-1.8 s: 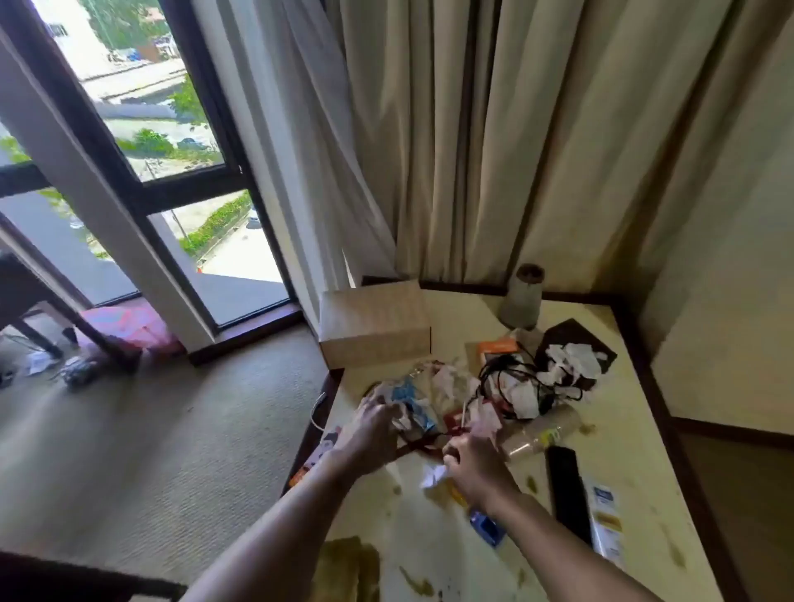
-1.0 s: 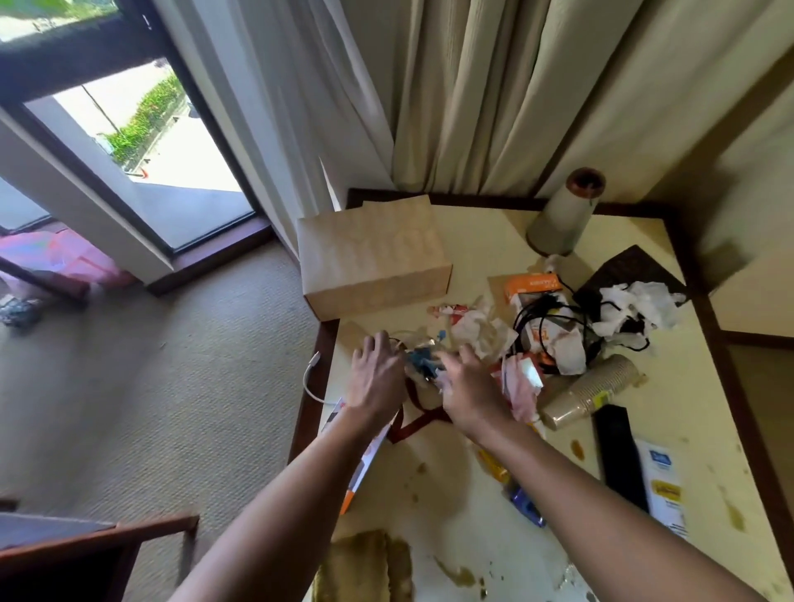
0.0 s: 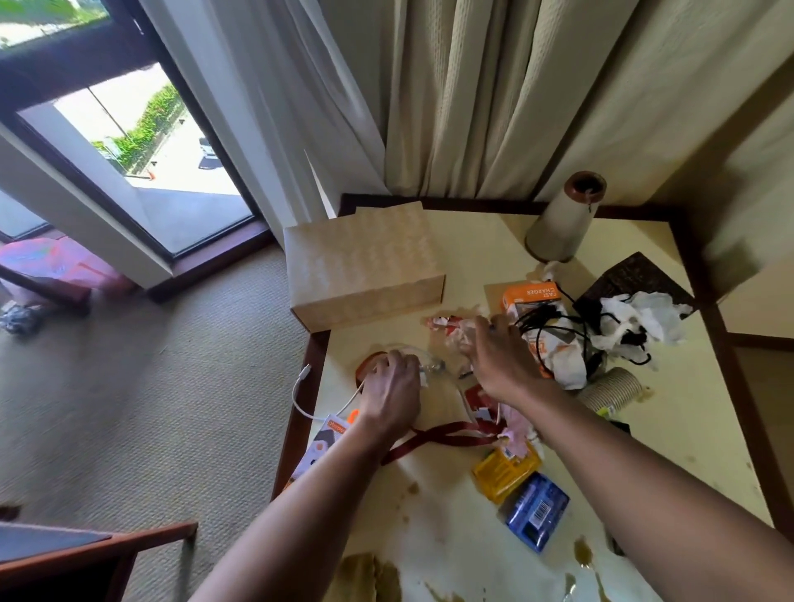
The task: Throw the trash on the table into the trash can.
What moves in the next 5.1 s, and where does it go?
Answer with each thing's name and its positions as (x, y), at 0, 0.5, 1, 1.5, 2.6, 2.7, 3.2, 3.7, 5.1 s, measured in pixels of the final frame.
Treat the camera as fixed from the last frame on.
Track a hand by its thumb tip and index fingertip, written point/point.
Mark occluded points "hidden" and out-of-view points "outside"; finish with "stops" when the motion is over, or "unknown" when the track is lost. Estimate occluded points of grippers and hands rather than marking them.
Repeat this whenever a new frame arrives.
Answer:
blue, white and red wrappers: (416, 366) (420, 341) (460, 311) (436, 319) (455, 297) (464, 294) outside outside hidden
pink tissue and foil wrapper bunch: (469, 338) (462, 340) (504, 326) (503, 394) (523, 387) (528, 385) (776, 525) outside outside
left hand: (406, 382)/(408, 358) (408, 367)/(411, 356) (446, 323)/(451, 303) (407, 318)/(427, 306) (439, 312)/(442, 297) (455, 303)/(457, 303) (788, 497)/(780, 501) outside outside
right hand: (472, 350)/(479, 323) (470, 346)/(463, 326) (519, 316)/(516, 309) (523, 370)/(530, 368) (546, 375)/(540, 369) (564, 372)/(564, 365) outside outside outside

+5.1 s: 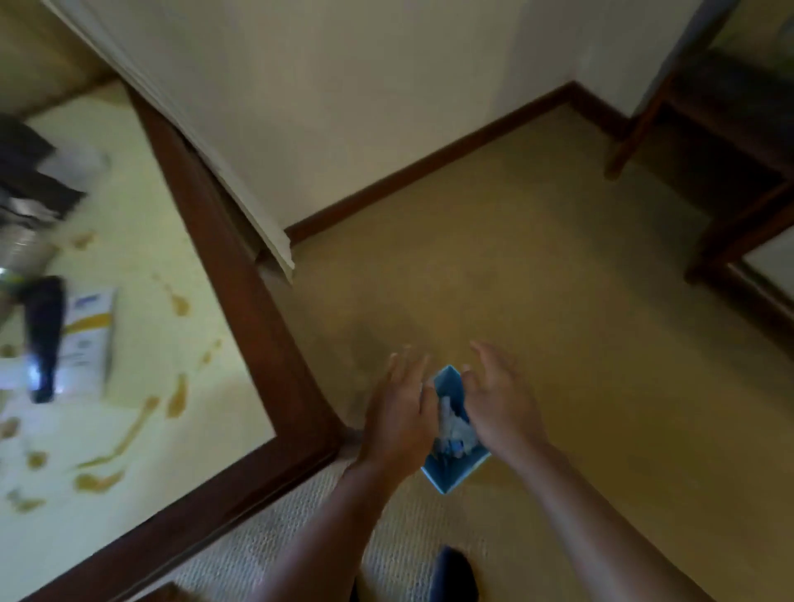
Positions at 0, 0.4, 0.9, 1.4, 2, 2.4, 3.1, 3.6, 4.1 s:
large torn white tissue: outside outside outside outside outside (46, 146) (94, 168) (22, 198) (39, 191)
left hand: (425, 381)/(423, 356) (128, 315)/(129, 246) outside outside outside outside outside outside outside
right hand: (468, 366)/(471, 344) (226, 277)/(241, 218) outside outside outside (25, 129)/(48, 128) (77, 168)/(86, 168) outside/(12, 199) (35, 188)/(42, 191)

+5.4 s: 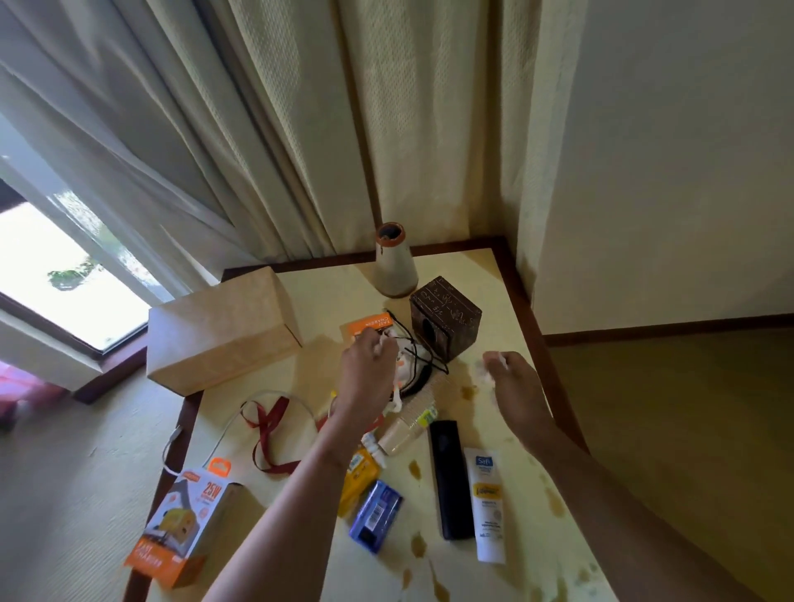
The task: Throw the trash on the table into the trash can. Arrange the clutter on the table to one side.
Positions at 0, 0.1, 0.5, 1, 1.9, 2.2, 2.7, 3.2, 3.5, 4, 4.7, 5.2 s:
crumpled white tissue: (391, 354) (401, 353) (548, 456) outside outside outside outside hidden hidden hidden hidden hidden
large torn white tissue: (489, 375) (502, 395) (645, 534) outside outside outside outside hidden hidden hidden hidden hidden
blue packet: (376, 515) (376, 515) (376, 515) (376, 515) (376, 515) (376, 515) (376, 515) (376, 515) (388, 501) (370, 474) (342, 424) (326, 321)
yellow packet: (357, 480) (357, 480) (357, 480) (357, 480) (357, 480) (357, 480) (357, 480) (357, 480) (357, 480) (333, 488) (330, 417) (317, 324)
long black case: (450, 479) (450, 479) (450, 479) (450, 479) (450, 479) (450, 479) (450, 479) (450, 479) (450, 479) (443, 475) (412, 423) (354, 308)
white lotion tube: (486, 504) (486, 504) (486, 504) (486, 504) (486, 504) (486, 504) (486, 504) (486, 504) (482, 480) (455, 460) (434, 402) (359, 299)
left hand: (389, 338)/(386, 355) (399, 344)/(393, 357) (585, 492)/(615, 494) outside outside outside outside (389, 557)/(394, 510) (382, 529)/(379, 482) (385, 509)/(367, 454) (358, 437)/(342, 406) (333, 330)/(320, 313)
right hand: (492, 354)/(484, 362) (507, 371)/(494, 370) (690, 531)/(644, 514) outside outside outside outside (479, 531)/(491, 500) (473, 513)/(493, 481) (450, 489)/(473, 455) (392, 429)/(434, 406) (343, 328)/(363, 301)

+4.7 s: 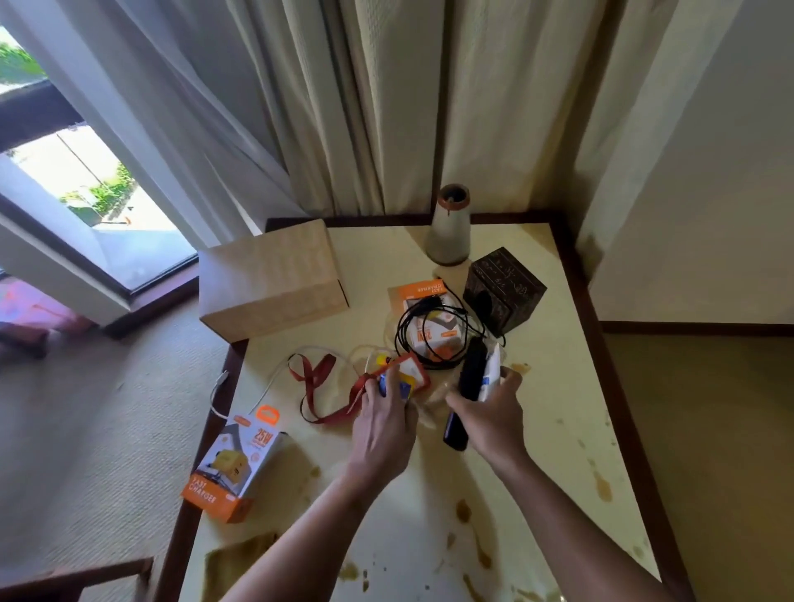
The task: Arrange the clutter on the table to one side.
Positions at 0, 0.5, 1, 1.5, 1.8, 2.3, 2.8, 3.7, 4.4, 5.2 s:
blue packet: (395, 385) (376, 281) (379, 306) stops
yellow packet: (382, 376) (368, 283) (360, 302) stops
long black case: (466, 391) (408, 271) (411, 284) stops
white lotion tube: (491, 372) (414, 262) (372, 228) stops
orange and white charger box: (233, 464) (233, 464) (233, 464) (253, 435) (307, 351) (384, 248) (389, 247) (370, 258) stops
yellow glue stick: (386, 366) (386, 366) (386, 366) (386, 366) (382, 366) (429, 263) (417, 246) hidden hidden hidden
small white bottle: (420, 412) (420, 412) (420, 412) (404, 394) hidden hidden hidden hidden hidden hidden
stack of clear plastic cups: (440, 400) (440, 400) (440, 400) (440, 400) (440, 400) hidden hidden (640, 520) (479, 309) (441, 272)
red badge holder with lanyard: (409, 371) (409, 371) (409, 371) (409, 371) (409, 371) (409, 371) (409, 371) (409, 371) (409, 371) (365, 341)
left hand: (413, 399)/(397, 367) (385, 290)/(372, 272) (336, 327)/(343, 310) (270, 445)/(248, 398) (321, 360)/(271, 317) (393, 237)/(372, 214) (391, 247)/(385, 232) (419, 441)/(410, 406) (397, 397)/(392, 373) (382, 357)/(372, 329)
right hand: (450, 394)/(492, 376) (397, 289)/(418, 264) (396, 322)/(405, 299) (403, 405)/(404, 391) (402, 383)/(409, 359) (431, 280)/(441, 277) (427, 277)/(429, 257) (598, 520)/(658, 502) (468, 324)/(494, 288) (426, 283)/(441, 261)

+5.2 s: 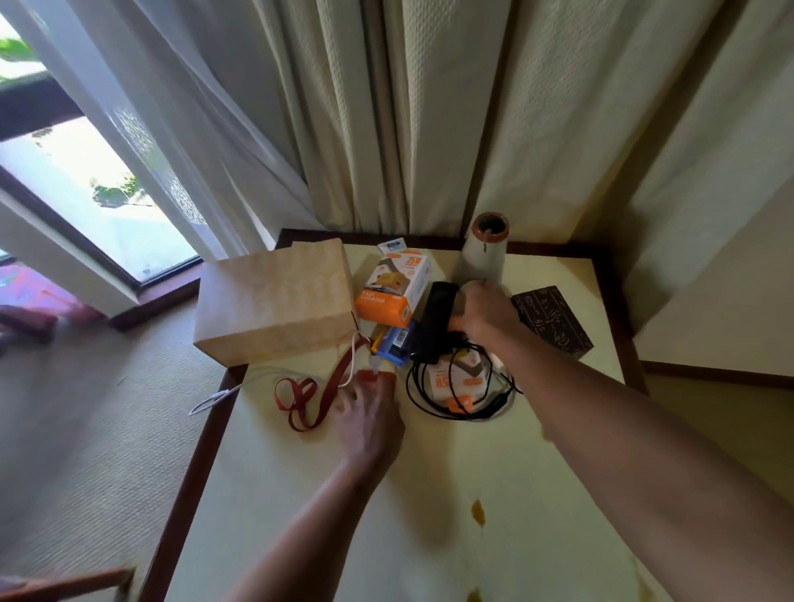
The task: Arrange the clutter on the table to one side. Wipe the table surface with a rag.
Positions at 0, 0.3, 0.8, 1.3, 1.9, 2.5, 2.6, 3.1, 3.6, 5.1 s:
stack of clear plastic cups: (469, 310) (494, 333) stops
red badge holder with lanyard: (377, 384) (387, 385) (426, 314) (462, 277) (453, 301) stops
dark brown patterned box: (552, 323) (558, 328) (539, 319) (542, 286) stops
mustard yellow rag: outside outside outside outside outside outside outside (282, 457) (234, 492) outside
left hand: (395, 403)/(386, 369) (409, 406)/(371, 359) (449, 318)/(430, 305) (473, 292)/(460, 273) (390, 408)/(405, 394) (179, 568)/(167, 528) (170, 557)/(163, 518) (171, 555)/(163, 514) (160, 544)/(167, 511) outside/(245, 591)
right hand: (451, 321)/(469, 296) (483, 313)/(490, 282) (531, 339)/(570, 314) (530, 294)/(567, 277) (468, 412)/(464, 380) outside outside (286, 464)/(304, 415) (227, 497)/(251, 448) outside

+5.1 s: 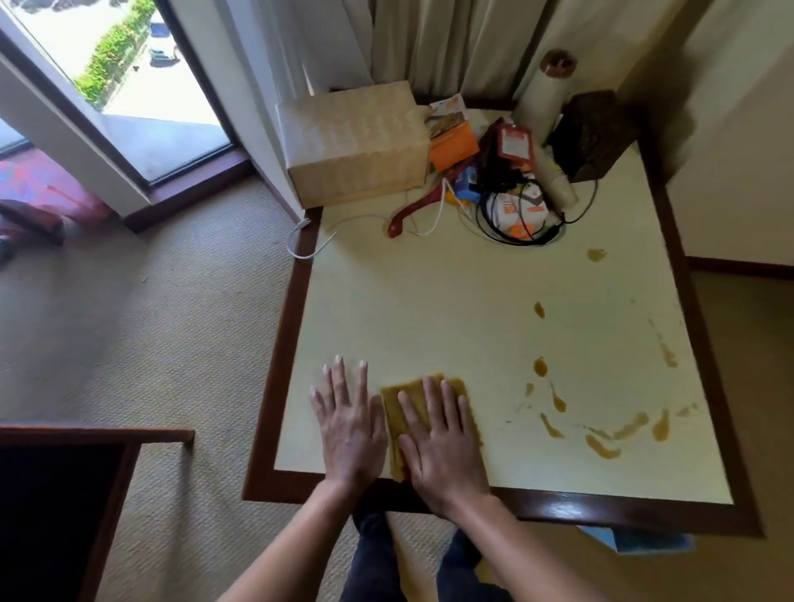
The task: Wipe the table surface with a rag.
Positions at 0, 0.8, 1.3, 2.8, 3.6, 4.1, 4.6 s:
mustard yellow rag: (428, 426) (650, 442) (698, 453) (638, 275) (566, 323) (629, 280) (715, 399)
left hand: (374, 396)/(361, 364) (474, 418)/(450, 380) (483, 423)/(457, 386) (504, 374)/(491, 334) (488, 374)/(476, 331) (493, 369)/(475, 331) (496, 367)/(480, 328)
right hand: (403, 434)/(409, 392) (597, 442)/(600, 398) (644, 448)/(646, 405) (598, 292)/(601, 260) (520, 340)/(522, 307) (584, 289)/(593, 263) (662, 401)/(673, 368)

